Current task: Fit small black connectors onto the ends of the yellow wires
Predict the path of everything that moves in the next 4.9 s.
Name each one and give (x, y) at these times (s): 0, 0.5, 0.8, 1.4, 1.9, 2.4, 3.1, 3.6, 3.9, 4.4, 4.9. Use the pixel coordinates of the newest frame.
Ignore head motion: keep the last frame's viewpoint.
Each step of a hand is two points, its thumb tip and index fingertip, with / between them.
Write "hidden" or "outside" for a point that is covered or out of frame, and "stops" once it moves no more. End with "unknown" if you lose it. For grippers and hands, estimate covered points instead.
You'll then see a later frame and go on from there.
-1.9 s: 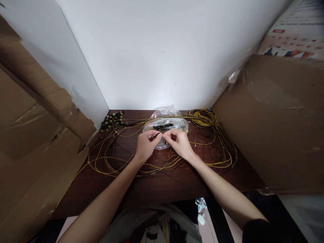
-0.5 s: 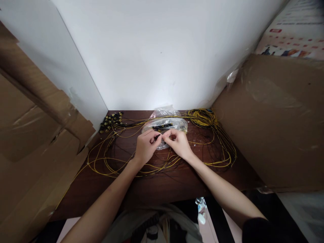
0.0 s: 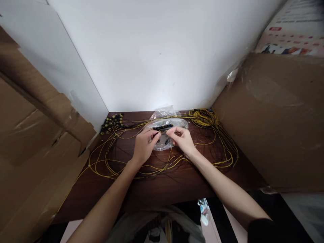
small black connector: hidden hidden hidden (155, 138) (156, 134) (160, 134) (162, 135) (164, 136) stops
left hand: (160, 135)/(161, 135) (152, 136)/(158, 132) (154, 139)/(157, 137) (153, 139)/(157, 138) (153, 136)/(159, 131) (161, 136)/(161, 134) (161, 137)/(161, 135) stops
right hand: (167, 132)/(168, 135) (167, 131)/(169, 133) (167, 132)/(167, 134) (163, 137)/(164, 138) (163, 138)/(164, 140) (163, 136)/(164, 138) (164, 137)/(165, 138) (167, 139)/(169, 141) stops

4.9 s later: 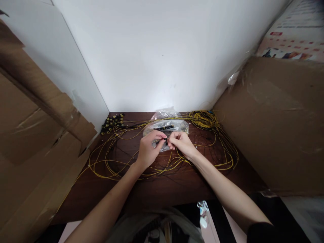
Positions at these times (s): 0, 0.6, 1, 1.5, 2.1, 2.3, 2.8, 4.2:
right hand: (168, 141)/(170, 144) (165, 138)/(165, 136) (166, 139)/(168, 135) (165, 139)/(165, 137) (168, 140)/(172, 138) (167, 140)/(174, 138) (165, 141)/(166, 135) (166, 137)/(167, 139)

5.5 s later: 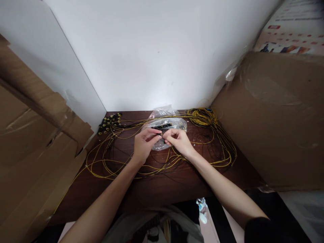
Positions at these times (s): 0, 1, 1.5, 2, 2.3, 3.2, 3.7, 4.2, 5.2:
right hand: (163, 137)/(164, 139) (162, 133)/(162, 138) (164, 134)/(163, 134) (163, 134)/(164, 136) (163, 134)/(163, 136) (163, 135)/(164, 135) (163, 135)/(163, 133) (168, 129)/(168, 130) (170, 125)/(171, 128)

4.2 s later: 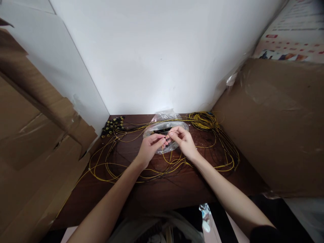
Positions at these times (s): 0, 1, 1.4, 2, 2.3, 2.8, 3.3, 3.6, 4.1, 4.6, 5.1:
small black connector: (165, 137) (162, 137) (162, 138) (163, 139) (161, 138) (161, 137) (161, 137) (161, 138) (160, 136) (157, 133) (159, 135)
left hand: (167, 140)/(168, 139) (164, 138)/(165, 138) (165, 139)/(166, 141) (165, 141)/(166, 142) (163, 140)/(163, 142) (162, 139)/(161, 141) (162, 140)/(161, 141) (162, 140)/(161, 140) (161, 138)/(162, 137) (159, 135)/(158, 134) (161, 138)/(162, 136)
right hand: (171, 133)/(171, 134) (173, 129)/(174, 132) (170, 133)/(170, 131) (167, 137)/(167, 135) (168, 138)/(169, 135) (171, 132)/(171, 131) (170, 136)/(170, 130) (171, 132)/(170, 131) (174, 130)/(174, 133) stops

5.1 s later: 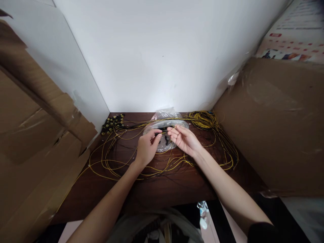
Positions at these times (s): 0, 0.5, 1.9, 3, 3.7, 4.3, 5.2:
left hand: (161, 136)/(162, 134) (162, 138)/(163, 138) (164, 139)/(164, 139) (164, 139)/(164, 140) (164, 138)/(163, 140) (163, 138)/(164, 140) (162, 137)/(162, 145)
right hand: (176, 126)/(175, 128) (166, 137)/(166, 133) (168, 133)/(168, 134) (170, 130)/(170, 133) (169, 132)/(167, 134) (168, 133)/(166, 132) (166, 133)/(167, 135)

